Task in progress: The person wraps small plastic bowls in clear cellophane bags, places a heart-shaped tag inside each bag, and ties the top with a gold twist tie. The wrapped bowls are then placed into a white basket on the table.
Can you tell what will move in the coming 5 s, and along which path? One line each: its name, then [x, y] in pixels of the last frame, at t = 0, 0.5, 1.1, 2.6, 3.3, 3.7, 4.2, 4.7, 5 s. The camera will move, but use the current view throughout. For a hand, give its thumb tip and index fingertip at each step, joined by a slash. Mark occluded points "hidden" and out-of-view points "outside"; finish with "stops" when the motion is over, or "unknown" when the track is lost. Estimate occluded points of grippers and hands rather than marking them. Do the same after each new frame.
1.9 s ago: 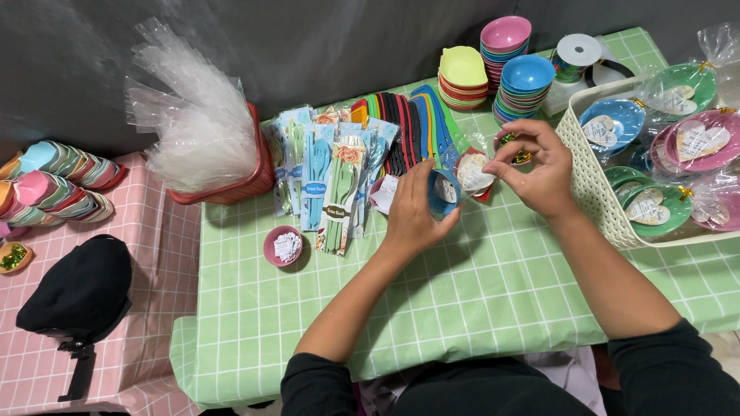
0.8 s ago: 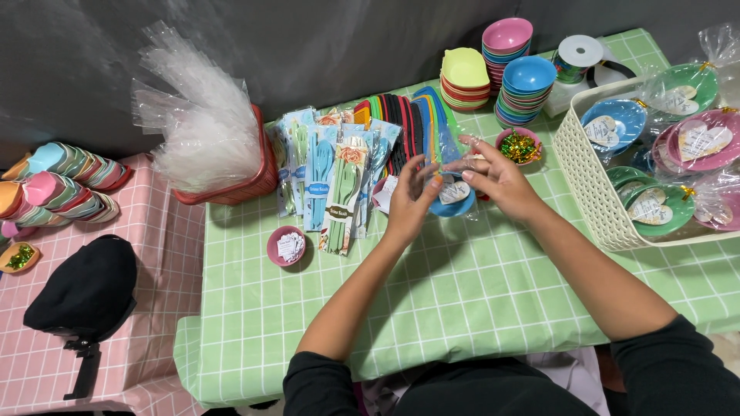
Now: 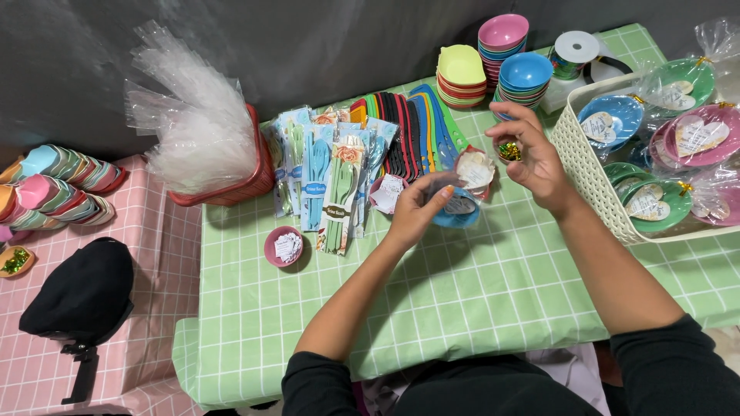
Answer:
blue bowl in cellophane bag with heart tag: [456, 207] [456, 218] [446, 199] [439, 208] [436, 219] [474, 177] [455, 192] [441, 208] [448, 222]
left hand: [452, 189]/[457, 175] [456, 195]/[463, 182] [435, 180]/[436, 170] [443, 189]/[434, 178] [431, 180]/[427, 175] [416, 203]/[418, 166] [445, 196]/[426, 157] [447, 184]/[440, 176] [444, 185]/[442, 182]
right hand: [508, 169]/[488, 138] [489, 206]/[492, 199] [455, 186]/[450, 148] [450, 181]/[437, 182] [443, 191]/[433, 197] [489, 143]/[471, 151] [469, 157]/[451, 165] [459, 178]/[447, 191] [451, 186]/[448, 193]

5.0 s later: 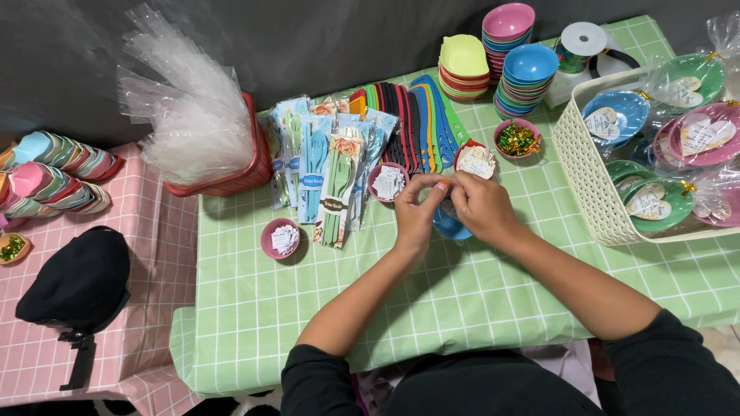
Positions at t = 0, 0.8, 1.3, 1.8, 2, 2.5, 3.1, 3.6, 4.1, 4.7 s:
left hand: [447, 183]/[445, 179] [430, 175]/[425, 167] [440, 182]/[438, 179] [444, 188]/[442, 185] [440, 186]/[440, 185] [424, 178]/[427, 175] [440, 189]/[428, 173] [424, 182]/[422, 178] [445, 189]/[443, 185] [442, 188]/[443, 186]
right hand: [455, 184]/[452, 190] [445, 189]/[450, 201] [457, 180]/[449, 193] [456, 182]/[450, 193] [450, 189]/[449, 196] [444, 195]/[446, 202] [450, 185]/[451, 195] [451, 185]/[451, 195] [455, 182]/[447, 190] [443, 195]/[446, 195]

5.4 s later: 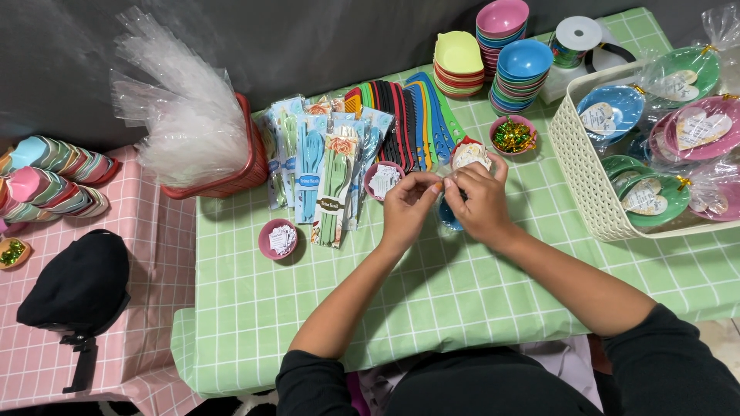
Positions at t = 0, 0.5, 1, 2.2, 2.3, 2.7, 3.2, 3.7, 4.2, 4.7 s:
blue bowl in cellophane bag with heart tag: [451, 214] [446, 218] hidden [467, 255] [468, 254] [458, 227] [464, 229] [458, 226] [454, 214] [458, 221]
gold twist tie: hidden hidden hidden hidden hidden hidden hidden hidden [499, 137] [451, 187]
left hand: [442, 185]/[441, 177] [436, 187]/[433, 174] [437, 185]/[430, 179] [456, 241]/[455, 234] [456, 239]/[456, 231] [447, 208]/[455, 200] [453, 207]/[460, 202] [448, 200]/[459, 196] [442, 190]/[448, 179] [444, 190]/[448, 182]
right hand: [446, 179]/[449, 188] [430, 197]/[441, 194] [433, 205]/[439, 207] [441, 230]/[440, 230] [442, 229]/[443, 229] [524, 143]/[523, 138] [535, 155]/[530, 147] [533, 134]/[530, 130] [502, 146]/[501, 129] [453, 192]/[451, 180]

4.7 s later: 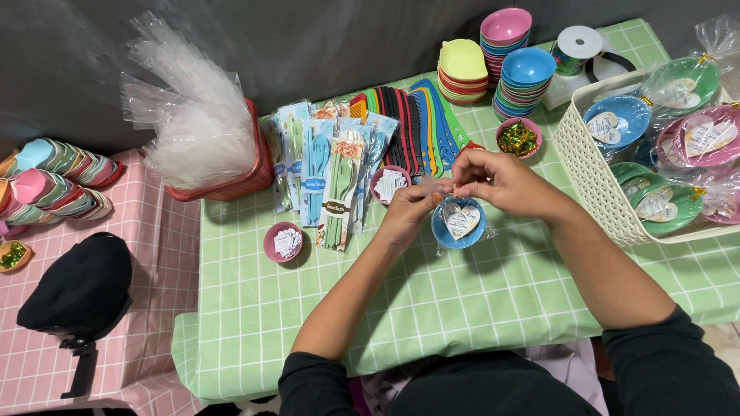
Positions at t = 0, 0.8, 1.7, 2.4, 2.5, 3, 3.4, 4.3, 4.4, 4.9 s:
blue bowl in cellophane bag with heart tag: [458, 222] [453, 224] [436, 211] [438, 203] [441, 201] [446, 206] [446, 211] [442, 206] [445, 209] [453, 223]
left hand: [444, 192]/[448, 184] [443, 193]/[441, 179] [438, 197]/[435, 178] [434, 190]/[440, 186] [440, 188]/[441, 185] [446, 189]/[450, 189] [448, 195]/[450, 195] [453, 196]/[446, 178] [457, 197]/[451, 183] [458, 200]/[448, 202]
right hand: [453, 193]/[451, 181] [442, 203]/[443, 181] [443, 194]/[443, 188] [439, 186]/[442, 187] [441, 184]/[444, 184] [451, 175]/[454, 167] [448, 181]/[454, 171] [455, 174]/[458, 165] [453, 176]/[457, 175] [466, 164]/[469, 181]

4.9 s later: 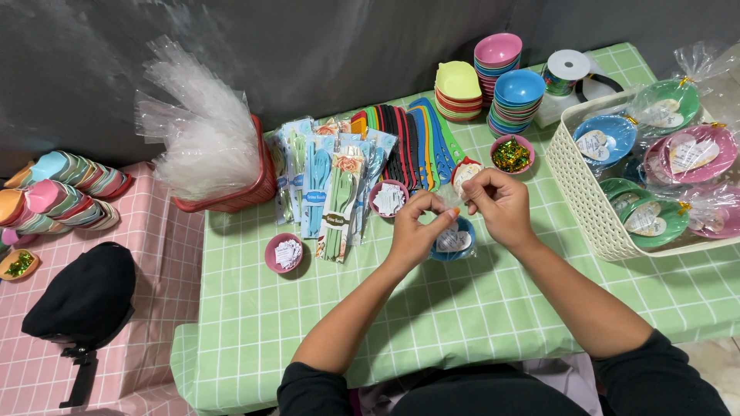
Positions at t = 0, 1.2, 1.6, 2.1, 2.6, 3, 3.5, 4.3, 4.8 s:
blue bowl in cellophane bag with heart tag: [451, 237] [459, 243] [460, 242] [520, 210] [648, 183] [639, 194] [628, 205] stops
gold twist tie: hidden hidden hidden [521, 188] [654, 156] hidden hidden [637, 171] [637, 171]
clear cellophane bag: hidden hidden hidden hidden hidden hidden hidden [264, 196] [429, 236]
left hand: [456, 214]/[446, 216] [463, 222]/[454, 224] [457, 218]/[449, 222] [469, 227]/[459, 199] [421, 261]/[419, 246] [336, 241]/[324, 228] [207, 195]/[210, 193] [246, 192]/[242, 169] [396, 208]/[392, 197]
right hand: [463, 180]/[466, 196] [457, 198]/[465, 170] [449, 203]/[454, 186] [529, 205]/[539, 175] [652, 176]/[676, 161] [618, 169]/[629, 161] [602, 169]/[603, 173] [525, 207]/[513, 208] [431, 220]/[428, 214]

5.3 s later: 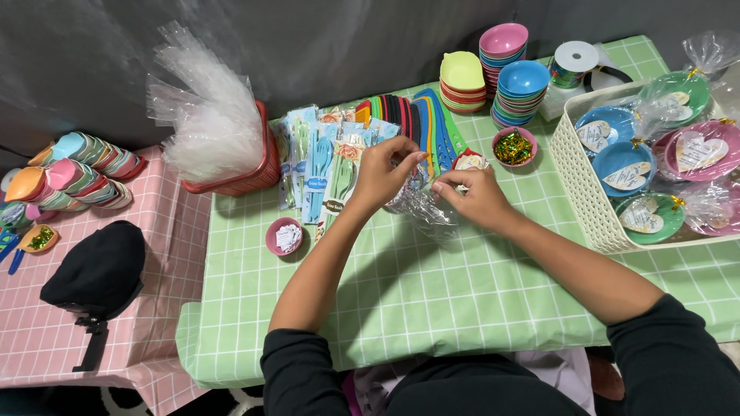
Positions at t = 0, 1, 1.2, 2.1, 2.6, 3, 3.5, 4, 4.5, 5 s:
clear cellophane bag: [428, 208] [438, 246] [439, 254] [452, 248] [460, 241] [461, 238] [453, 241] [441, 235] [431, 240] [422, 238]
small blue plastic bowl: [524, 77] [524, 77] [524, 77] [524, 77] [529, 75] [494, 77] [417, 170] [433, 181] [435, 194] [429, 201]
left hand: [425, 154]/[421, 158] [425, 214]/[418, 218] [426, 210]/[420, 209] [420, 207]/[419, 211] [421, 206]/[419, 208] [420, 206]/[421, 207] [422, 208]/[422, 210] [417, 204]/[417, 203] [419, 204]/[415, 202] [418, 206]/[413, 191]
right hand: [435, 187]/[429, 188] [435, 210]/[446, 219] [439, 207]/[449, 217] [480, 132]/[478, 128] [530, 90]/[526, 90] [506, 102]/[501, 99] [441, 178]/[436, 180] [454, 188]/[441, 183] [435, 198]/[436, 182] [433, 216]/[431, 201]

